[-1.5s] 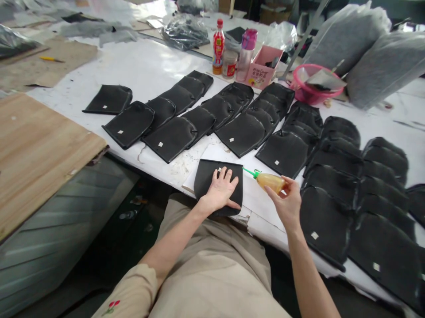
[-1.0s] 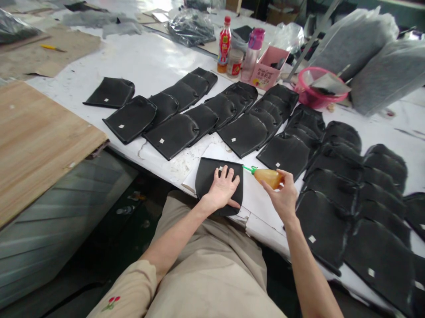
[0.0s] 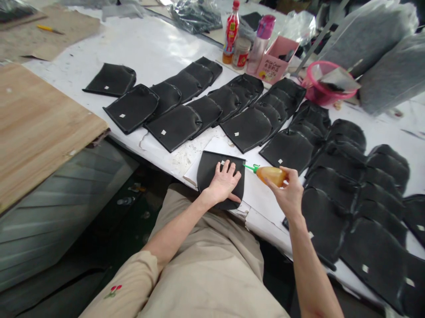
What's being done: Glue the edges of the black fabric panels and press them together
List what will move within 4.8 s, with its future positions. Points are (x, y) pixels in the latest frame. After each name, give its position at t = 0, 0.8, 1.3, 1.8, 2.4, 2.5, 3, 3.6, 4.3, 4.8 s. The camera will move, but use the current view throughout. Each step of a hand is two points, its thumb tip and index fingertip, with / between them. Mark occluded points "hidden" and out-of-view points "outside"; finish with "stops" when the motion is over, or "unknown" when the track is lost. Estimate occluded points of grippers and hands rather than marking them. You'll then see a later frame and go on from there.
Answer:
amber glue bottle with green nozzle: (271, 176) (272, 184) (272, 189) (273, 200) (273, 212) (273, 213) (273, 213) (274, 213) (272, 216) (275, 217)
left hand: (239, 201)/(238, 172) (238, 200)/(237, 174) (239, 201)/(237, 174) (238, 200)/(237, 173) (238, 199)/(237, 174) (238, 199)/(237, 174) (232, 204)/(236, 175) (235, 199)/(237, 169) (235, 198)/(238, 169) (233, 195)/(237, 171)
right hand: (266, 177)/(278, 169) (266, 186)/(279, 177) (266, 191)/(280, 182) (267, 203)/(282, 192) (268, 216)/(283, 205) (267, 217)/(282, 206) (268, 218)/(284, 207) (268, 218)/(284, 206) (268, 222)/(280, 208) (271, 223)/(283, 210)

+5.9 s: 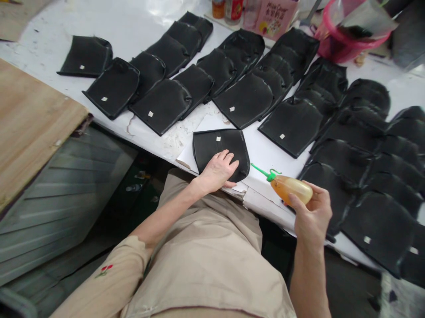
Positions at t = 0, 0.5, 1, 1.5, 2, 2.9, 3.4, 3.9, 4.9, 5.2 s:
black fabric panel with white sticker: (221, 155) (226, 152) (225, 155) (226, 160) (226, 160) (227, 160) (228, 159) (228, 160) (230, 154) (231, 153)
amber glue bottle with green nozzle: (290, 190) (289, 193) (284, 194) (283, 196) (285, 196) (289, 197) (289, 197) (287, 202) (285, 200) (283, 204)
left hand: (234, 182)/(237, 162) (245, 178)/(245, 158) (248, 182)/(243, 164) (247, 183)/(245, 162) (250, 190)/(245, 163) unknown
right hand: (286, 192)/(303, 184) (281, 197)/(303, 188) (275, 198)/(298, 189) (275, 199)/(297, 190) (276, 199)/(300, 191) (278, 199)/(303, 192) (278, 199)/(305, 191) (277, 205)/(302, 196) (276, 203)/(299, 195) (274, 206)/(297, 199)

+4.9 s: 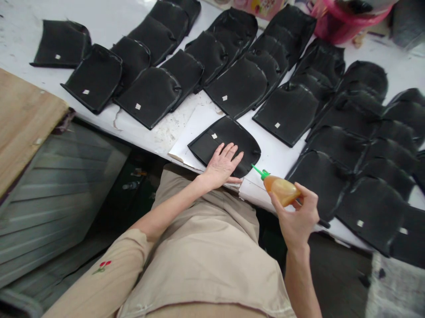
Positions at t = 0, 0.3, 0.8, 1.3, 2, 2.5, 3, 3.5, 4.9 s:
amber glue bottle with green nozzle: (280, 190) (278, 193) (276, 196) (273, 199) (265, 196) (290, 200) (288, 201) (292, 202) (274, 200)
left hand: (239, 180)/(242, 154) (240, 178)/(243, 152) (241, 178)/(243, 152) (238, 181)/(242, 153) (230, 175)/(243, 156) (236, 170)/(244, 154) (236, 178)/(242, 156) (251, 175)/(247, 152) (247, 174)/(246, 151)
right hand: (271, 193)/(295, 184) (270, 196)/(293, 187) (269, 201)/(291, 192) (266, 206)/(286, 196) (260, 202)/(277, 192) (289, 201)/(303, 197) (285, 202)/(301, 197) (284, 205)/(308, 200) (265, 203)/(289, 197)

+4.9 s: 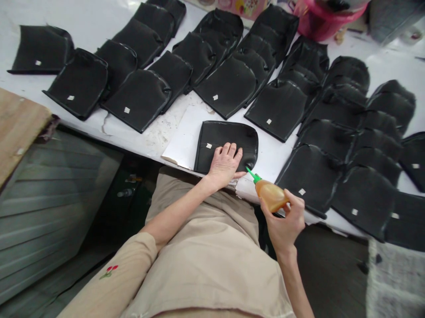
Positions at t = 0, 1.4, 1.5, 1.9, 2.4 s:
amber glue bottle with green nozzle: (271, 195) (262, 201) (260, 200) (254, 199) (243, 195)
left hand: (243, 172)/(241, 149) (238, 162)/(240, 149) (236, 160)/(239, 149) (234, 157)/(238, 149) (204, 151)/(209, 148)
right hand: (262, 199)/(284, 191) (253, 205)/(274, 196) (251, 205)/(272, 196) (247, 204)/(266, 194) (239, 200)/(256, 189)

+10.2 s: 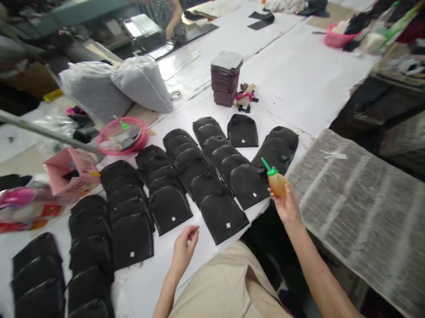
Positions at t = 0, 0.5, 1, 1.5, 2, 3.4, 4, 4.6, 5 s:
amber glue bottle with green nozzle: (278, 184) (191, 246) (139, 313) (138, 307) (148, 303) outside outside outside outside
small crumpled black fabric scrap: (270, 198) (168, 246) outside outside outside outside outside outside outside
left hand: (202, 233)/(201, 232) (161, 248)/(164, 246) outside outside outside outside outside outside outside
right hand: (285, 183)/(280, 182) (191, 246)/(191, 235) outside/(145, 291) outside/(147, 289) (142, 311)/(151, 285) outside/(139, 306) outside/(144, 303) outside/(136, 316) outside/(139, 307)

